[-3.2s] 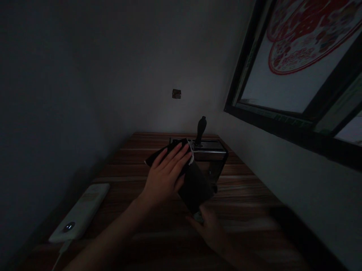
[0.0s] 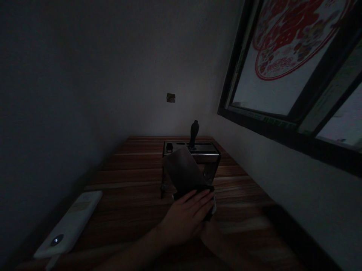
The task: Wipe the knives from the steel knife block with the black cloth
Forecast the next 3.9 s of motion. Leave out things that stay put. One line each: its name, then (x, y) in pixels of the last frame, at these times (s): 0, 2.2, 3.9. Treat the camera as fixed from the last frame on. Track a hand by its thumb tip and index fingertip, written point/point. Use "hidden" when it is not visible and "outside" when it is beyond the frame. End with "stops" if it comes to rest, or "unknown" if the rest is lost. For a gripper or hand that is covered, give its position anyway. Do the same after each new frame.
black cloth: (196, 199) (188, 188) (187, 187)
left hand: (205, 222)/(214, 202) (201, 213)/(210, 194) (198, 209)/(207, 190)
right hand: (191, 214)/(189, 199) (187, 214)/(186, 206) (187, 216)/(186, 211)

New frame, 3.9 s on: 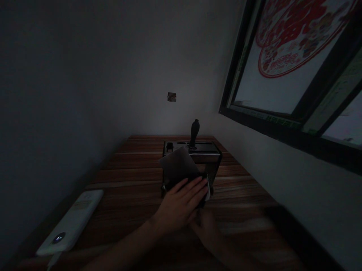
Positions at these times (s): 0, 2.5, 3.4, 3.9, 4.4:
steel cleaver: (183, 173) (187, 184) hidden hidden (182, 172)
black cloth: (188, 187) (172, 168) (197, 206) (198, 206) (186, 186)
left hand: (199, 209)/(208, 190) (183, 186)/(193, 169) (206, 229)/(215, 209) (207, 229)/(216, 211) (193, 206)/(205, 191)

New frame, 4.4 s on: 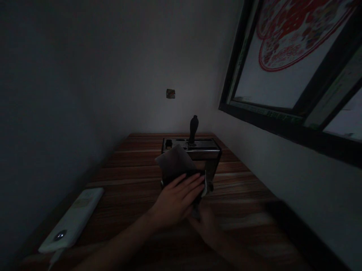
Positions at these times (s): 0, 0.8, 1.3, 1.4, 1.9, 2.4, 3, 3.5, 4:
steel cleaver: (181, 169) (185, 183) (182, 174) (182, 173) (183, 170) (182, 179) (180, 182) (174, 182) (169, 184)
black cloth: (185, 183) (168, 164) (194, 204) (195, 203) (191, 190) (159, 154) (147, 150) (154, 150) (142, 153)
left hand: (193, 202)/(204, 187) (178, 182)/(189, 165) (205, 227)/(212, 207) (205, 226)/(212, 207) (199, 213)/(210, 194) (167, 168)/(177, 153) (140, 148)/(145, 138) (142, 153)/(146, 141) (129, 153)/(139, 146)

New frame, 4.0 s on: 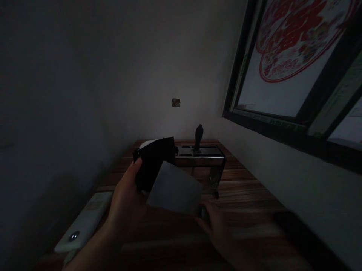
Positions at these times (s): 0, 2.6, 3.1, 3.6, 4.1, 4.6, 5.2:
steel cleaver: (175, 190) hidden (186, 189) (186, 187) (186, 181) (185, 179) (185, 187)
black cloth: (153, 160) (200, 201) (179, 172) (172, 165) (201, 206) (199, 200) (170, 164)
left hand: (142, 159)/(150, 153) (206, 224)/(220, 210) (187, 189)/(197, 171) (183, 181)/(190, 162) (210, 230)/(218, 207) (207, 223)/(217, 201) (182, 181)/(190, 162)

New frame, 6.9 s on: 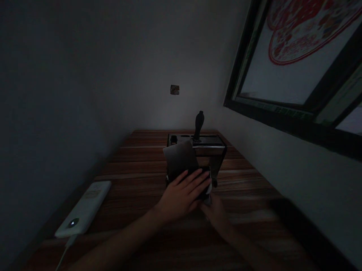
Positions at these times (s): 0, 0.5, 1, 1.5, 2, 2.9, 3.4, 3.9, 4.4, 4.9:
steel cleaver: (183, 165) (182, 175) (185, 177) (185, 169) (184, 171) (183, 175) (183, 171) (185, 168) (183, 170) (182, 172)
black cloth: (191, 181) (167, 151) (175, 160) (199, 197) (198, 195) (165, 151) (180, 165) (199, 196) (199, 195) (180, 164)
left hand: (201, 200)/(211, 182) (179, 168)/(187, 150) (189, 179)/(196, 160) (205, 220)/(216, 200) (204, 217)/(215, 197) (178, 167)/(186, 149) (192, 183)/(200, 164) (207, 218)/(218, 198) (207, 216)/(217, 197) (192, 183)/(201, 165)

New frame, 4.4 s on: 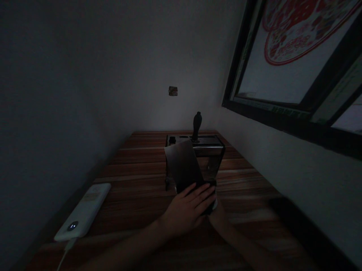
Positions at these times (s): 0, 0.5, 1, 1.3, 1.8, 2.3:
steel cleaver: (182, 171) (181, 173) (180, 177) (184, 178) (185, 168) hidden
black cloth: (199, 195) (179, 165) (163, 150) (170, 157) (199, 196) (198, 193)
left hand: (206, 216)/(216, 197) (191, 184)/(200, 166) (176, 166)/(182, 147) (183, 174)/(190, 156) (207, 219)/(218, 201) (206, 215)/(217, 197)

